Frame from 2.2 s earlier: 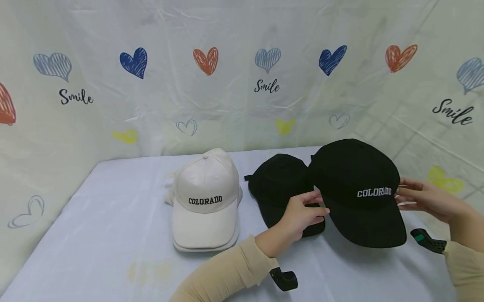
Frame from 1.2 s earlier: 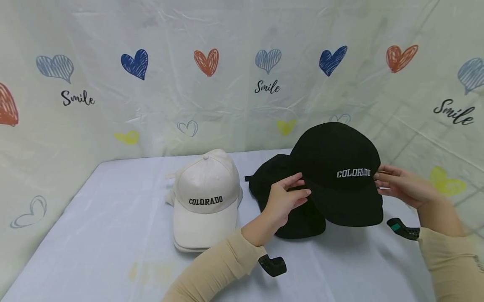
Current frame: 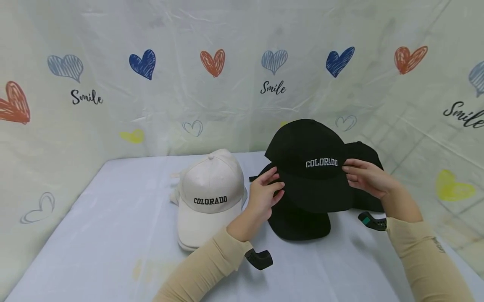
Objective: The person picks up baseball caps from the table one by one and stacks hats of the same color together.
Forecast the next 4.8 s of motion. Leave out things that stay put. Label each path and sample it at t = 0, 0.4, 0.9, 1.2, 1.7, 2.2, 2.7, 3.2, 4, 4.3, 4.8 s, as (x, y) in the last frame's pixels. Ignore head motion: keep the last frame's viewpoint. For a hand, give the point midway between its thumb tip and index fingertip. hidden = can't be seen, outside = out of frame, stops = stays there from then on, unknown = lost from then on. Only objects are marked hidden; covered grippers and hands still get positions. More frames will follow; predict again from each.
black COLORADO baseball cap: (310, 164) (302, 162) (296, 161) (292, 162) (291, 165) (292, 171) (293, 178) (292, 183) (291, 185) stops
left hand: (288, 175) (281, 173) (277, 175) (274, 175) (274, 178) (275, 184) (276, 190) (276, 194) (273, 199) (276, 201) (276, 202)
right hand: (353, 168) (344, 166) (335, 165) (330, 167) (328, 171) (328, 175) (330, 182) (327, 189) (326, 188) (325, 191) (326, 193)

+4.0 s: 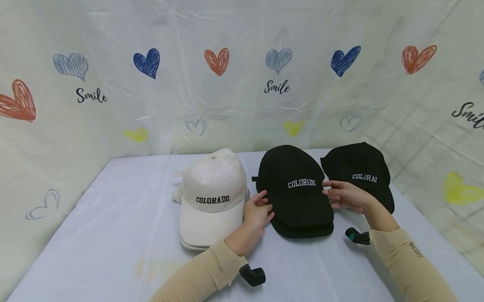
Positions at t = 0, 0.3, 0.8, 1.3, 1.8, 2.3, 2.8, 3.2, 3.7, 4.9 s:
black cap with COLORAI lettering: (359, 173) (359, 173) (359, 173) (359, 173) (359, 173) (359, 173) (359, 173) (359, 173) (359, 173) (373, 173)
left hand: (276, 199) (278, 201) (279, 202) (279, 201) (277, 191) (304, 193) (335, 193) (349, 192) (360, 190) (348, 185)
right hand: (330, 189) (329, 192) (329, 194) (330, 193) (334, 193) (344, 188) (361, 179) (376, 176) (390, 177) (399, 188)

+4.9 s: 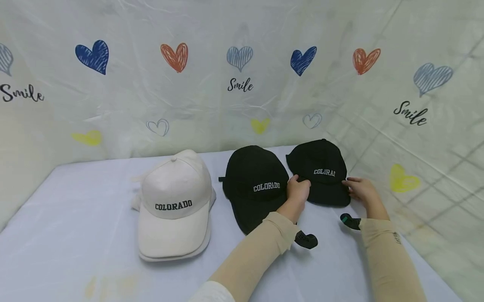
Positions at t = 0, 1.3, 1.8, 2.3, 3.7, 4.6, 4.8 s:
black cap with COLORAI lettering: (320, 172) (325, 171) (330, 169) (333, 162) (318, 153) (296, 149) (292, 148)
left hand: (310, 180) (314, 184) (319, 181) (319, 175) (302, 168) (282, 164) (278, 163)
right hand: (354, 180) (352, 174) (359, 173) (369, 170) unknown

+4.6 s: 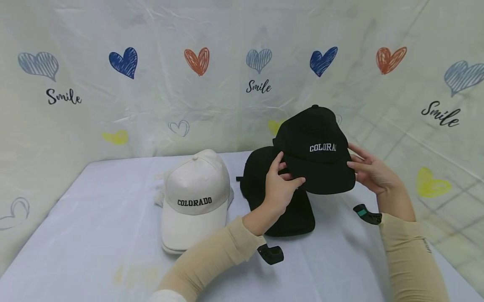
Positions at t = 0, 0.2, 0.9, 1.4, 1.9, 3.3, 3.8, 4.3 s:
black cap with COLORAI lettering: (315, 150) (311, 149) (292, 147) (280, 150) (274, 153) (276, 163) (278, 166) (279, 169)
left hand: (301, 164) (296, 164) (278, 164) (265, 164) (260, 166) (262, 177) (263, 181) (264, 185)
right hand: (354, 154) (350, 153) (329, 150) (317, 151) (310, 153) (313, 165) (314, 170) (315, 174)

